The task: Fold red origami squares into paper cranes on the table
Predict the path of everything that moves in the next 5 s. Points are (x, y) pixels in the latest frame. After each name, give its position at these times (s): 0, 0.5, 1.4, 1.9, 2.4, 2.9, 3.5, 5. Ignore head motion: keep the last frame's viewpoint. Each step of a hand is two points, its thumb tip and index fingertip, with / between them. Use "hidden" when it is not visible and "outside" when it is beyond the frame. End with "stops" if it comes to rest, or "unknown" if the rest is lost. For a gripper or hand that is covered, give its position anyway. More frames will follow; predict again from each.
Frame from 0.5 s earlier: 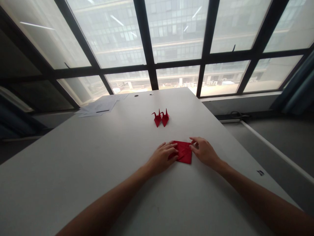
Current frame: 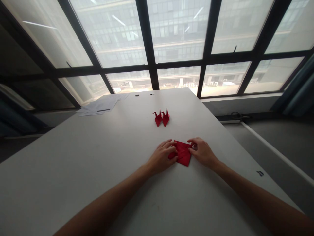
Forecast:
left hand: (177, 158)/(177, 155) (177, 158)/(178, 155) (178, 158)/(181, 147) (178, 159)/(181, 145) (178, 159)/(183, 147) (178, 159)/(182, 147) (177, 159)/(180, 147) (179, 159)/(184, 147)
right hand: (191, 148)/(187, 142) (188, 148)/(184, 144) (185, 153)/(181, 154) (186, 153)/(181, 151) (185, 152)/(181, 152) (185, 152)/(183, 153) (185, 152)/(183, 154) (180, 164)/(180, 147)

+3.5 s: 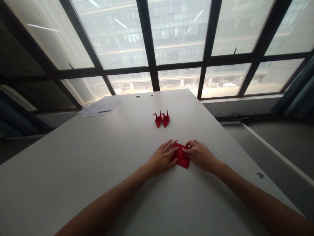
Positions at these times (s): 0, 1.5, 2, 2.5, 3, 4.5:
left hand: (178, 160)/(180, 148) (179, 160)/(184, 149) (177, 160)/(181, 146) (178, 160)/(181, 146) (180, 163)/(182, 146) (173, 150)/(172, 152)
right hand: (185, 153)/(183, 155) (180, 165)/(180, 148) (179, 166)/(180, 147) (180, 174)/(186, 155) (185, 153)/(183, 151) (191, 144)/(191, 146)

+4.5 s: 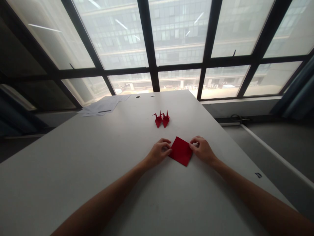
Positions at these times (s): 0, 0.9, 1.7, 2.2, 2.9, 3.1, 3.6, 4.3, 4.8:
red origami paper: (181, 151) (179, 150) (178, 150) (179, 154) (176, 148) (176, 147) (177, 148) (177, 150) (175, 150)
left hand: (172, 150)/(171, 152) (170, 145)/(170, 147) (174, 153)/(178, 142) (177, 161)/(182, 145) (173, 149)/(174, 139) (173, 148)/(174, 138) (174, 154)/(177, 140) (177, 156)/(181, 144) (171, 150)/(173, 141)
right hand: (190, 144)/(190, 146) (190, 146)/(187, 145) (184, 149)/(180, 143) (181, 160)/(177, 152) (182, 154)/(181, 146) (182, 156)/(181, 146) (187, 149)/(182, 147) (182, 158)/(176, 148) (187, 163)/(177, 151)

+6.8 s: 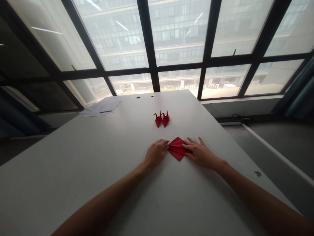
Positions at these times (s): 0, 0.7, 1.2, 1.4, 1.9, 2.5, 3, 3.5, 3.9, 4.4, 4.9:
red origami paper: (178, 149) (178, 149) (178, 148) (180, 149) (183, 148) (180, 151) (180, 150) (181, 151) (180, 150) (182, 139) (182, 148)
left hand: (168, 147)/(171, 143) (172, 149)/(176, 143) (176, 156)/(173, 144) (178, 157)/(181, 143) (178, 161)/(182, 147) (178, 158)/(181, 149) (178, 162)/(180, 152) (178, 163)/(181, 157) (177, 157)/(179, 158) (159, 136)/(161, 130) (178, 157)/(184, 149)
right hand: (185, 153)/(180, 145) (183, 154)/(179, 144) (180, 155)/(179, 144) (179, 157)/(178, 143) (186, 157)/(193, 143) (183, 156)/(182, 145) (183, 158)/(181, 144) (184, 158)/(181, 149) (184, 158)/(181, 147) (191, 139)/(189, 134) (188, 149)/(184, 149)

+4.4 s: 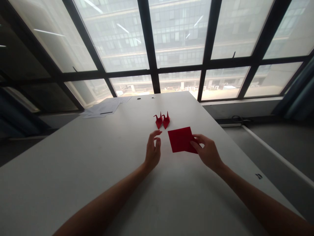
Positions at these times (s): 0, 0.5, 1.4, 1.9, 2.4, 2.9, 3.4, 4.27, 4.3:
red origami paper: (183, 140) (183, 150) (185, 156) (183, 158) (183, 158) (183, 161) (184, 162) (181, 156) (181, 156)
left hand: (159, 138)/(161, 132) (179, 159)/(185, 150) (179, 161)/(185, 155) (180, 163)/(183, 155) (182, 173)/(184, 171) (181, 180)/(186, 177) (180, 166)/(186, 164) (179, 163)/(183, 160) (179, 163)/(183, 161)
right hand: (192, 141)/(189, 136) (188, 151)/(184, 151) (191, 147)/(188, 141) (188, 152)/(186, 146) (186, 153)/(183, 149) (186, 157)/(180, 151) (185, 156)/(179, 150) (192, 178)/(194, 178) (192, 178)/(194, 178)

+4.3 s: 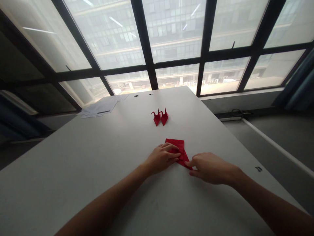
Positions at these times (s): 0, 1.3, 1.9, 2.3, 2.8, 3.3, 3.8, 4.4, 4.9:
red origami paper: (180, 152) (183, 161) (180, 161) (180, 161) (176, 156) (176, 156) (178, 157) (179, 159) (180, 159)
left hand: (178, 159)/(182, 157) (179, 159)/(183, 156) (177, 155)/(177, 143) (177, 155)/(176, 142) (169, 147)/(166, 139) (170, 149)/(166, 147) (175, 151)/(179, 152) (173, 152)/(178, 141) (170, 146)/(168, 137)
right hand: (191, 174)/(193, 174) (186, 151)/(182, 150) (178, 176)/(178, 152) (180, 166)/(176, 154) (181, 161)/(177, 152) (180, 163)/(176, 153) (179, 161)/(175, 152) (181, 163)/(176, 157) (181, 161)/(177, 159)

